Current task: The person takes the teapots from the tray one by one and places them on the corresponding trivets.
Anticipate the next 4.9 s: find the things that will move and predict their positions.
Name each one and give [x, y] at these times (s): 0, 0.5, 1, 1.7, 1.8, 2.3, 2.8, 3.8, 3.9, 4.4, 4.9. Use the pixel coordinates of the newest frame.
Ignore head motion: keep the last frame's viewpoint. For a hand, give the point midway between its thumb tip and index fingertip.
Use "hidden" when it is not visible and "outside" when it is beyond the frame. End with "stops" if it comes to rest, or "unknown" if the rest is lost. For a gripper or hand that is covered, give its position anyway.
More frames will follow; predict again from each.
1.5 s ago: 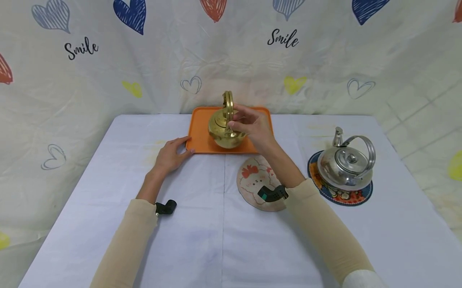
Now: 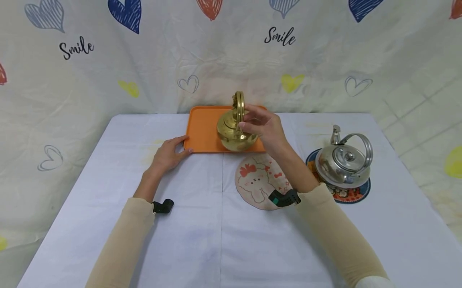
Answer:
gold teapot: [237, 130] [239, 131] [241, 132] [245, 134] [246, 134] [249, 136] [251, 136] [260, 141] [260, 142] [263, 145] [268, 151]
right hand: [246, 114] [249, 115] [252, 116] [257, 119] [257, 119] [260, 121] [263, 120] [272, 125] [273, 126] [276, 129] [279, 133]

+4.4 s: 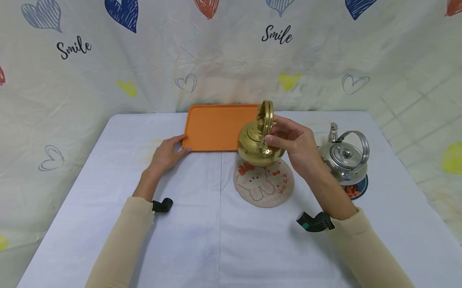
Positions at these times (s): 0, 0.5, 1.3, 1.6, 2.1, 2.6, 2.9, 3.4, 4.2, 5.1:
gold teapot: [261, 143] [265, 148] [267, 158] [268, 160] [267, 166] [266, 169] stops
right hand: [273, 127] [276, 131] [279, 140] [279, 143] [277, 150] [275, 157] [277, 160] [278, 163] [280, 169] [291, 158]

